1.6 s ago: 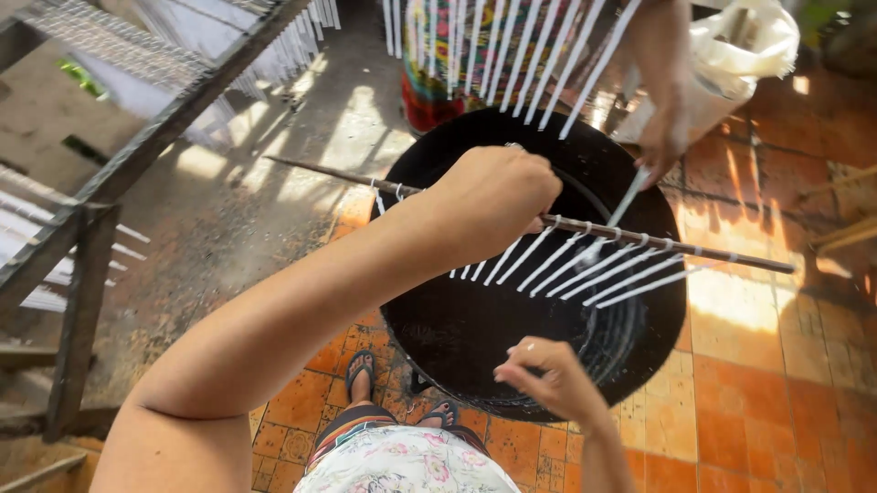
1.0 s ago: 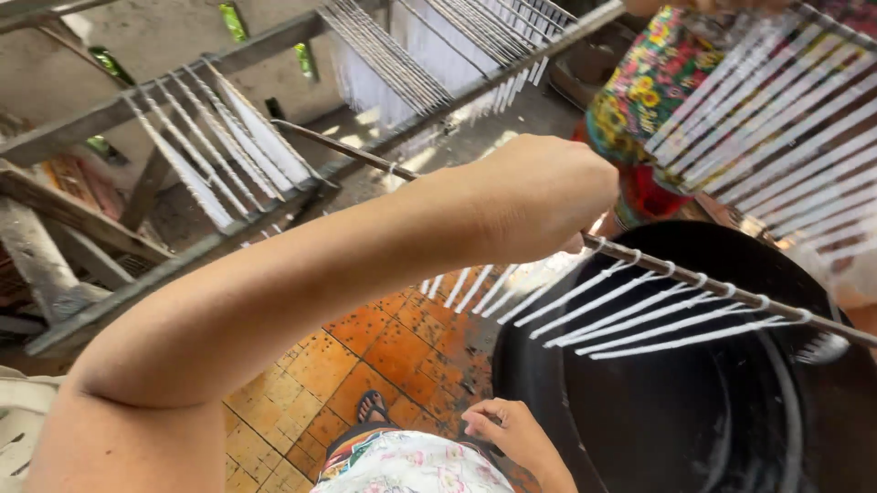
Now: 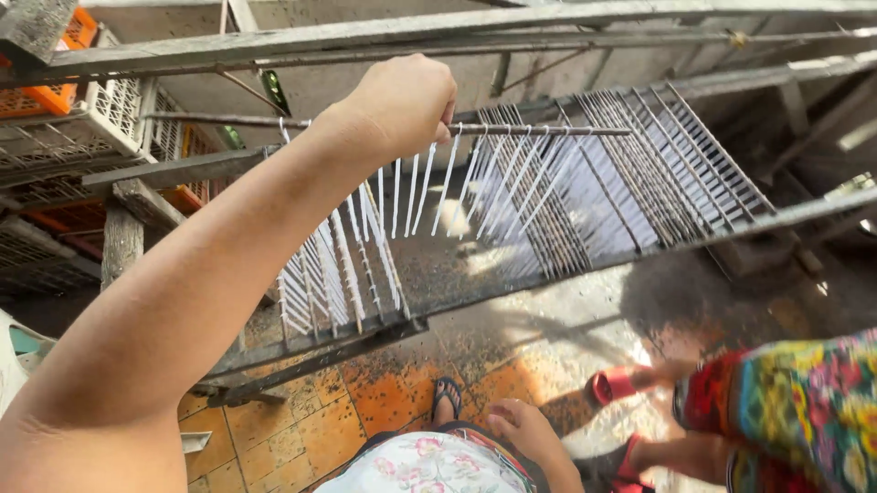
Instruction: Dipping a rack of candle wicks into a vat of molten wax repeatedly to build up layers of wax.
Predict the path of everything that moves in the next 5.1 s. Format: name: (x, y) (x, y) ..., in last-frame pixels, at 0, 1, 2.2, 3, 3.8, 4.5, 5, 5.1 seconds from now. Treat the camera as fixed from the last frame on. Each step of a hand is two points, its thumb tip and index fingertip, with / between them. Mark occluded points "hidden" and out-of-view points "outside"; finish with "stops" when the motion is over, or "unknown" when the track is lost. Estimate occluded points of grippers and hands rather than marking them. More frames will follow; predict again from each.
wooden rod of wax-coated candle wicks: (395, 125) (440, 155) (379, 221) stops
left hand: (437, 138)/(433, 131) (450, 134)/(438, 131) (395, 206)/(387, 210) (397, 199)/(383, 202) (211, 321)/(208, 329) (212, 319)/(207, 327) (270, 282)/(270, 287) (274, 284)/(274, 289)
right hand: (489, 416)/(485, 409) (494, 322)/(491, 320) (471, 335)/(464, 335) (465, 337)/(461, 336) (327, 352)/(348, 346) (303, 348)/(326, 351) (425, 219)/(422, 221) (431, 210)/(428, 213)

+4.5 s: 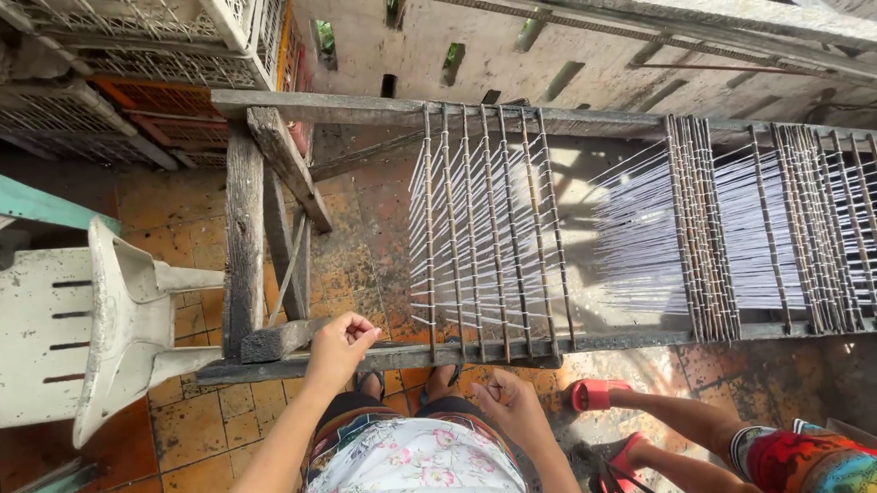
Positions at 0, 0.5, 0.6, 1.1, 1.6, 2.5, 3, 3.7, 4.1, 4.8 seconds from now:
wooden rod of wax-coated candle wicks: (429, 233) (429, 233) (429, 233) (429, 233) (429, 233) (429, 233) (429, 233) (429, 233) (425, 237) (459, 195)
left hand: (378, 331)/(373, 339) (439, 299)/(438, 303) (442, 300)/(440, 304) (452, 297)/(450, 302) (389, 268)/(393, 269) (390, 208)/(411, 210) (381, 206)/(393, 203) (439, 250)/(426, 250) (434, 250)/(426, 259) (475, 238)/(459, 250)
right hand: (473, 386)/(503, 401) (618, 265)/(608, 262) (620, 250)/(608, 247) (588, 206)/(556, 214) (596, 214)/(582, 208) (439, 279)/(442, 256) (482, 299)/(487, 273) (534, 314)/(532, 295) (572, 339)/(569, 321) (589, 452)/(589, 430)

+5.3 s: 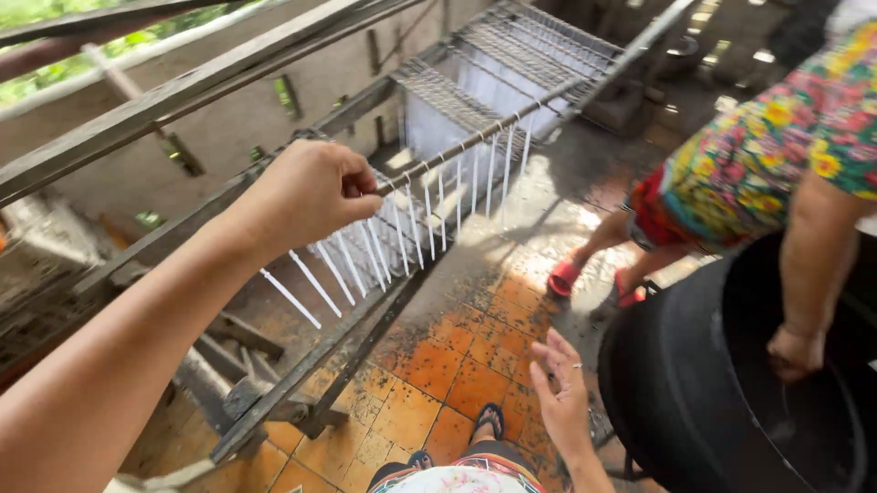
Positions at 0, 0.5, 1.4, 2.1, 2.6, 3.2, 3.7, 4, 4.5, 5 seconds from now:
wooden rod of wax-coated candle wicks: (391, 186) (611, 332) outside outside outside (793, 359) (678, 383) (663, 394) (666, 404) (746, 382)
left hand: (379, 204)/(372, 212) (659, 377)/(654, 378) outside outside outside outside (719, 378)/(723, 379) (696, 386)/(707, 387) (696, 396)/(709, 398) (824, 392)/(825, 384)
right hand: (534, 367)/(532, 347) (815, 436)/(833, 405) outside outside outside outside outside outside outside outside

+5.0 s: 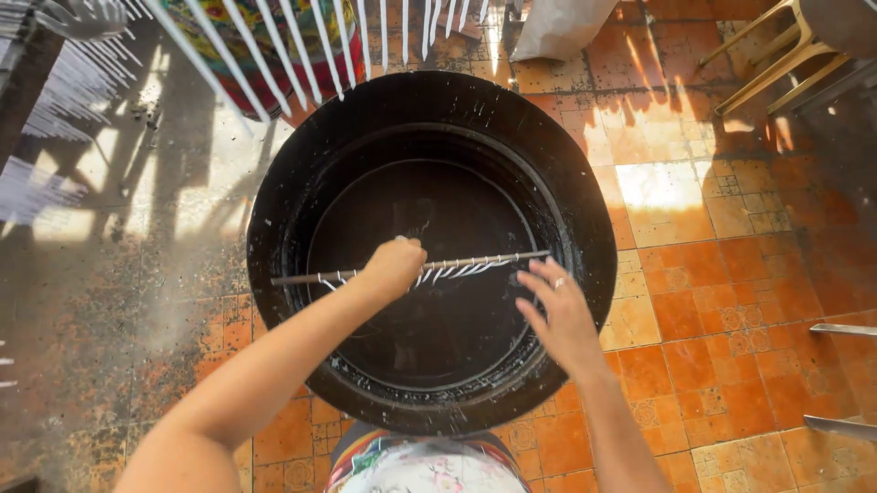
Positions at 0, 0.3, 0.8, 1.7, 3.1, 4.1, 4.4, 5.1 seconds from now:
wooden rod of wax-coated candle wicks: (411, 267) (428, 271) (463, 284) (473, 297) (409, 237) (417, 292) (414, 294) (443, 279)
left hand: (416, 272)/(413, 266) (436, 277)/(434, 272) (466, 288)/(469, 275) (461, 299)/(458, 281) (388, 240)/(399, 247) (399, 302)/(410, 298) (414, 295)/(409, 296) (438, 286)/(431, 279)
right hand: (520, 302)/(518, 278) (501, 290)/(492, 262) (528, 296)/(520, 281) (549, 304)/(533, 293) (506, 337)/(499, 318) (486, 351)/(478, 339) (494, 354)/(487, 337) (562, 281)/(557, 263)

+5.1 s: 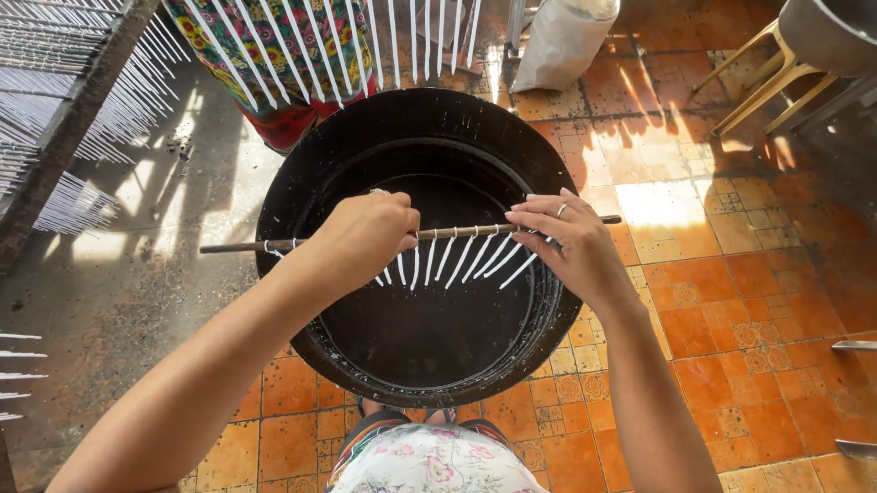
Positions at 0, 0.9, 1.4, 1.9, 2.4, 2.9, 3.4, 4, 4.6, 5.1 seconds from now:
wooden rod of wax-coated candle wicks: (411, 236) (424, 239) (426, 245) (429, 268) (419, 314) (407, 288) (402, 244) (411, 290) (407, 288) (394, 242)
left hand: (409, 245)/(403, 240) (428, 245)/(426, 243) (458, 251)/(453, 240) (435, 274)/(430, 264) (423, 316)/(421, 316) (412, 289)/(413, 286) (392, 251)/(403, 247) (400, 296)/(411, 288) (396, 294)/(406, 292) (400, 248)/(396, 239)
right hand: (513, 234)/(508, 218) (557, 242)/(545, 230) (553, 242)/(542, 234) (537, 265)/(530, 254) (491, 329)/(491, 315) (470, 341)/(474, 323) (475, 333)/(479, 320) (484, 348)/(486, 337) (482, 339)/(480, 330) (490, 262)/(487, 246)

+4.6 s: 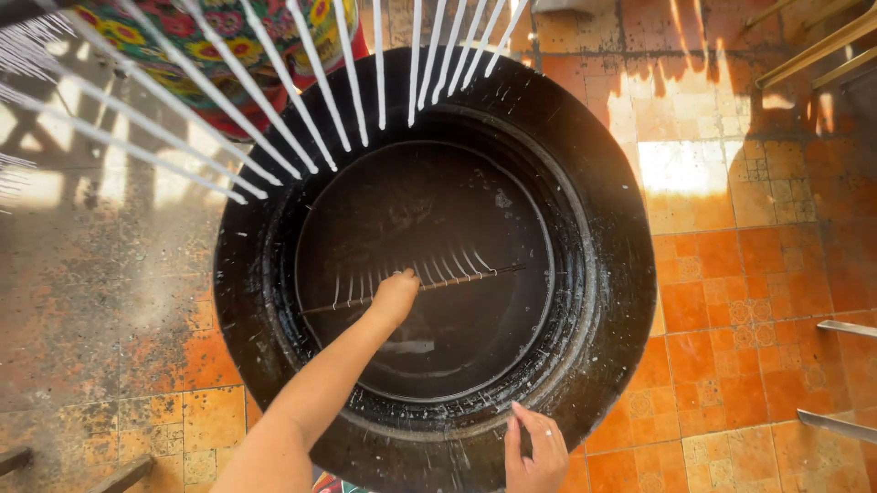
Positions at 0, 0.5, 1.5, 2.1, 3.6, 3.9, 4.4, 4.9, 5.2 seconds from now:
wooden rod of wax-coated candle wicks: (410, 289) (409, 294) (495, 416) (508, 422) (451, 362) (451, 369) (443, 372) (434, 363) (431, 362)
left hand: (396, 296)/(408, 295) (416, 301)/(411, 290) (456, 412)/(442, 388) (466, 440)/(455, 392) (444, 370)/(444, 370) (442, 368)/(441, 375) (436, 373)/(432, 375) (433, 365)/(427, 364) (429, 363)/(427, 362)
right hand: (515, 416)/(514, 405) (552, 368)/(552, 348) (637, 436)/(621, 419) (642, 430)/(628, 414) (563, 448)/(548, 435) (534, 434)/(508, 436) (520, 418)/(500, 429) stops

